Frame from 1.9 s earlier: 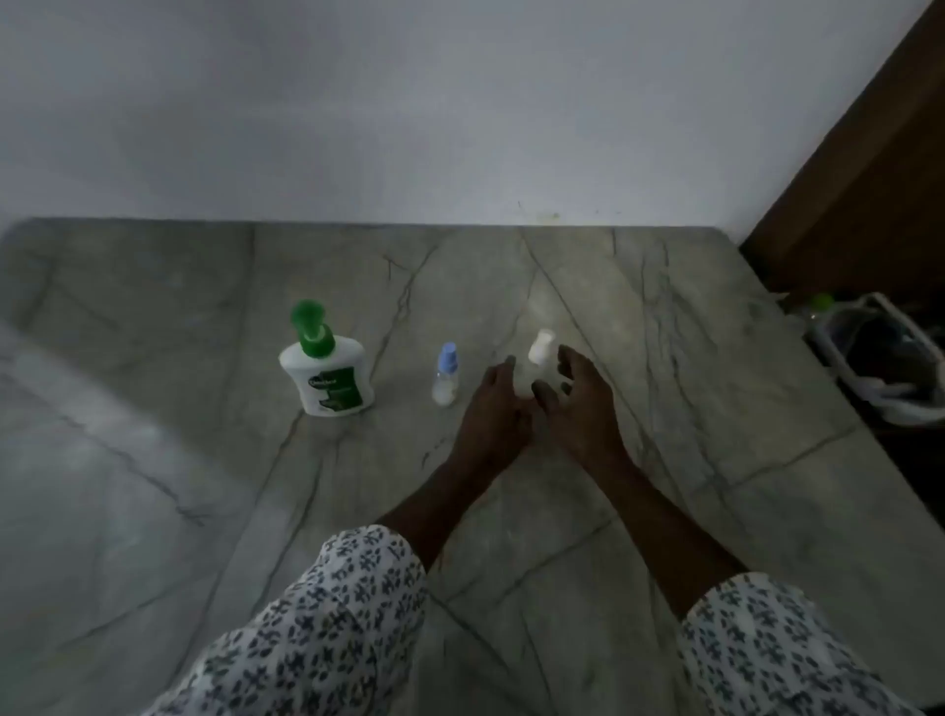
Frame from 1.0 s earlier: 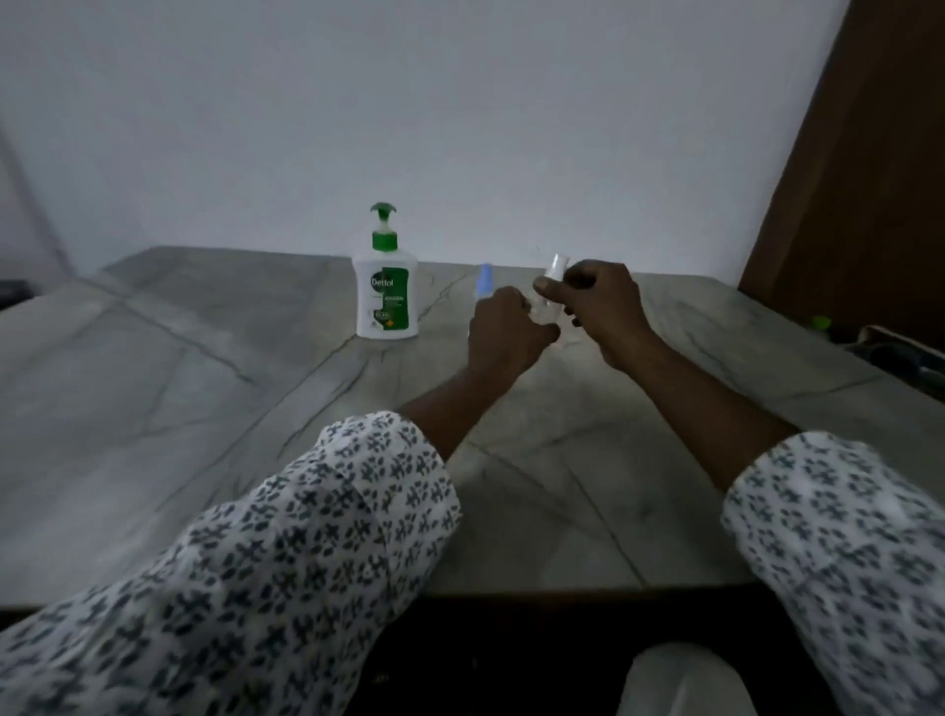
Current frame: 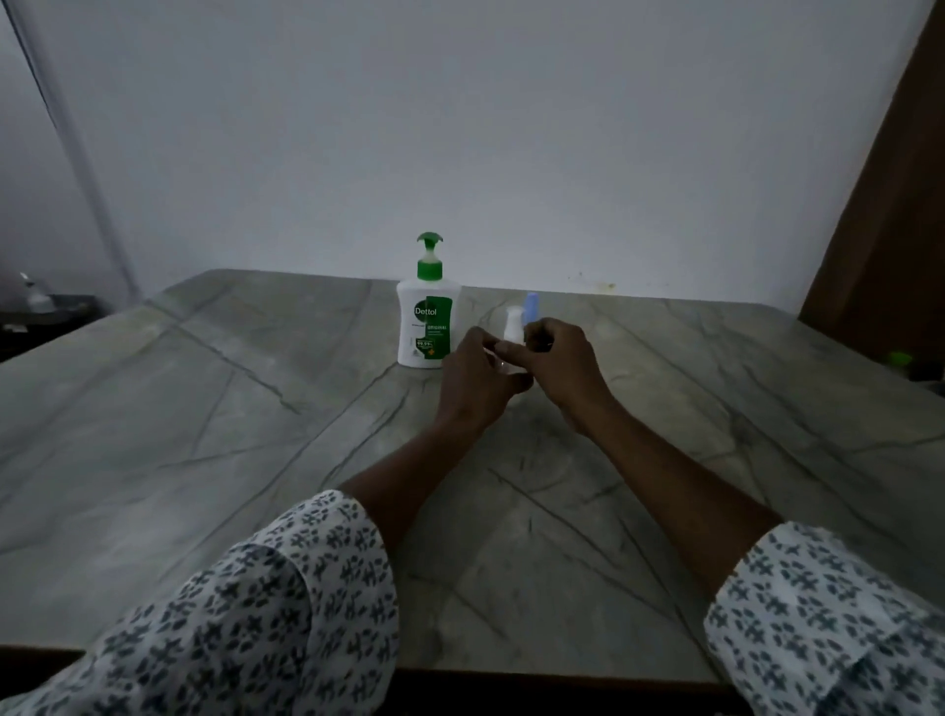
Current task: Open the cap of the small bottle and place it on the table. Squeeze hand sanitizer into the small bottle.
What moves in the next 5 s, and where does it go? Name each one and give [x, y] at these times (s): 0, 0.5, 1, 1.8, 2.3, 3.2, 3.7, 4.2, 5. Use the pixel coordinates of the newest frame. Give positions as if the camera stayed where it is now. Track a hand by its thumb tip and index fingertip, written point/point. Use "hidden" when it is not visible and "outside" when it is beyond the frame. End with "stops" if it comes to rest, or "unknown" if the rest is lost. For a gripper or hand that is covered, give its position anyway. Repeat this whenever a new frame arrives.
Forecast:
small clear plastic bottle: [508, 368] [511, 373] [512, 375] [528, 382] [542, 387] stops
white spray cap: [514, 326] [514, 324] [521, 326] [611, 233] [574, 368] [566, 367] [570, 372] stops
left hand: [531, 380]/[499, 355] [528, 381]/[500, 354] [533, 387]/[510, 354] [546, 392]/[523, 361] [565, 410]/[533, 349] [570, 393]/[522, 333] [504, 324]/[500, 312] [492, 307]/[508, 321] [398, 301]/[358, 294]
right hand: [495, 344]/[515, 343] [515, 336]/[517, 328] [515, 335]/[518, 325] [598, 243]/[599, 233] [584, 373]/[573, 356] [573, 372]/[571, 362] [560, 381]/[563, 346] [562, 394]/[573, 343] [578, 369]/[585, 327]

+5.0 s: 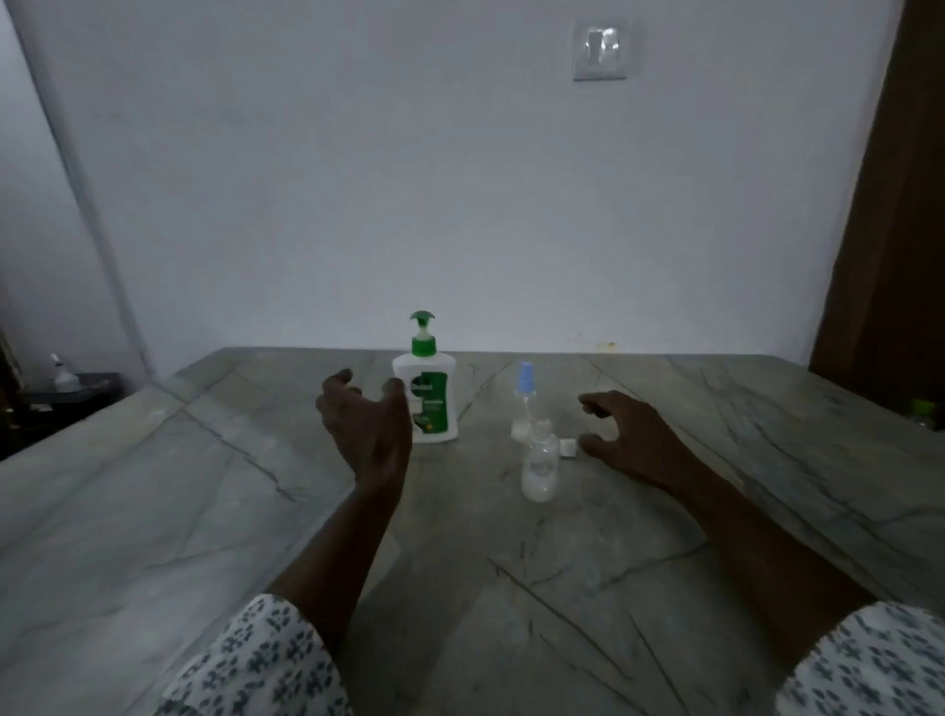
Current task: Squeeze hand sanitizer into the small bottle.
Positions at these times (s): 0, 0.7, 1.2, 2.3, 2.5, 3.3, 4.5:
white Dettol bottle with green pump: [427, 393] [426, 408] [427, 438] [441, 433] [445, 436] [443, 439] [439, 442]
small clear plastic bottle: [540, 464] [540, 464] [540, 464] [527, 392] [535, 398] [544, 400] [538, 412]
left hand: [390, 380]/[352, 374] [439, 413]/[427, 384] [430, 371]/[418, 341] [477, 416]/[467, 321] [480, 421]/[488, 323] [480, 428]/[498, 338] [481, 435]/[491, 359]
right hand: [577, 438]/[581, 394] [580, 423]/[581, 381] [532, 405]/[548, 375] [498, 409]/[520, 364] [509, 411]/[529, 361] [517, 415]/[536, 380] [511, 426]/[526, 392]

